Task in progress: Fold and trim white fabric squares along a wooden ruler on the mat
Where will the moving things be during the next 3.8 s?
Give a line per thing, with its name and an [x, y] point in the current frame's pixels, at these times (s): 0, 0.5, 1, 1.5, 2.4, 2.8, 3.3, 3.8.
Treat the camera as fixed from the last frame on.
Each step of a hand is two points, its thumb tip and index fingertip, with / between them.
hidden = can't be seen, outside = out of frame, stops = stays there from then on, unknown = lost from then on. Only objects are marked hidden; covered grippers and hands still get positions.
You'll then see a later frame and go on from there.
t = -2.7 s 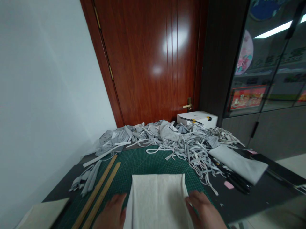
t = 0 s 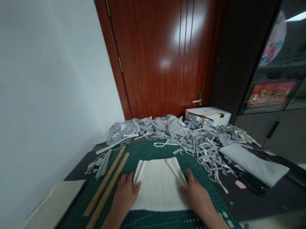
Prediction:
white fabric square: [160, 184] [159, 184] [160, 189] [158, 190] [166, 189] stops
wooden ruler: [110, 187] [110, 187] [110, 187] [110, 187] [113, 190] [158, 194] [179, 202] [162, 184]
left hand: [137, 182]/[134, 176] [134, 184]/[133, 186] [132, 188]/[128, 191] [165, 195]/[164, 178] [114, 192]/[112, 195] [157, 177]/[153, 166] [167, 184]/[169, 183] [147, 193]/[150, 180]
right hand: [186, 186]/[187, 175] [188, 183]/[188, 183] [193, 191]/[194, 190] [178, 173]/[181, 166] [181, 180]/[182, 169] [182, 181]/[177, 169] [180, 181]/[173, 178] [158, 190]/[156, 177]

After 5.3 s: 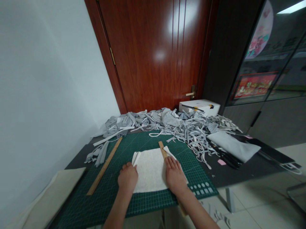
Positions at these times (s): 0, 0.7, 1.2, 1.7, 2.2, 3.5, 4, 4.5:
white fabric square: [152, 170] [149, 172] [151, 173] [143, 170] [141, 171] [142, 171] [144, 168] [144, 167]
wooden ruler: [171, 172] [165, 173] [165, 172] [167, 177] [167, 176] [169, 174] stops
left hand: [133, 166]/[130, 169] [134, 169]/[136, 159] [145, 170]/[144, 164] [160, 159]/[162, 152] [161, 161]/[162, 151] [168, 168]/[168, 157] [168, 171]/[170, 156] [171, 172]/[169, 154]
right hand: [169, 169]/[166, 158] [162, 173]/[160, 160] [165, 173]/[161, 161] [171, 164]/[169, 156] [164, 157]/[165, 155] [172, 161]/[170, 153] [172, 174]/[175, 174] [178, 177]/[175, 170]

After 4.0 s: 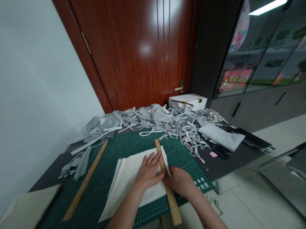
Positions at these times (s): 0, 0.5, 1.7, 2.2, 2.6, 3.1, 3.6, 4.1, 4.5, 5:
white fabric square: [135, 177] [135, 176] [135, 177] [136, 176] [135, 185] [135, 185] [133, 189] [127, 192] [127, 189] [129, 187]
left hand: [163, 173]/[163, 156] [166, 174]/[163, 154] [168, 175]/[163, 154] [168, 174]/[164, 156] [163, 172]/[164, 156] [146, 164]/[151, 156] [120, 176]/[115, 180] [113, 185]/[105, 191] [112, 187]/[107, 190] [105, 195]/[103, 197]
right hand: [167, 176]/[171, 175] [174, 178]/[170, 171] [164, 156]/[165, 157] [169, 153]/[165, 152] [152, 163]/[148, 155] [158, 167]/[153, 157] [158, 167]/[154, 158] [152, 169]/[149, 160] stops

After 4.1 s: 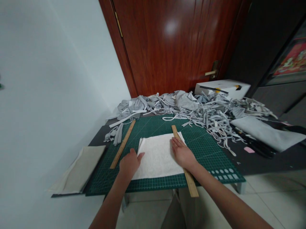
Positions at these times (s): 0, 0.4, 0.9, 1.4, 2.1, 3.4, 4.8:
white fabric square: [157, 156] [157, 155] [157, 155] [156, 156] [164, 155] [164, 155] [158, 157]
left hand: [141, 153]/[134, 155] [140, 154]/[136, 155] [136, 158]/[133, 159] [135, 159]/[133, 160] [160, 151]/[159, 141] [150, 158]/[145, 148] [140, 146]/[135, 149]

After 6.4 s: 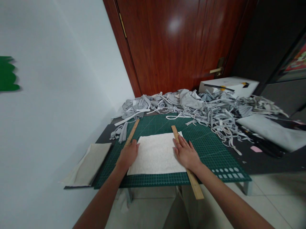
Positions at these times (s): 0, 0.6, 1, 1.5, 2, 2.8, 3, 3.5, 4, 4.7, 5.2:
left hand: [138, 145]/[136, 145] [161, 153]/[156, 142] [146, 154]/[142, 145] [162, 158]/[159, 145] [150, 162]/[140, 151] [140, 138]/[136, 139] [138, 138]/[137, 137] [134, 139]/[134, 138] [134, 137]/[136, 136] [140, 139]/[137, 139] [142, 139]/[140, 138]

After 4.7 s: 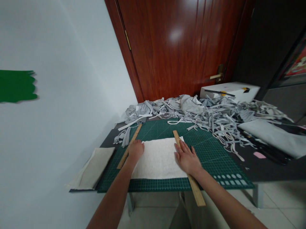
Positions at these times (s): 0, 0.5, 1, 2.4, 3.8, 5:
left hand: [142, 143]/[140, 144] [144, 144]/[142, 143] [144, 142]/[140, 139] [142, 146]/[136, 147] [169, 140]/[171, 141] [183, 153]/[181, 139]

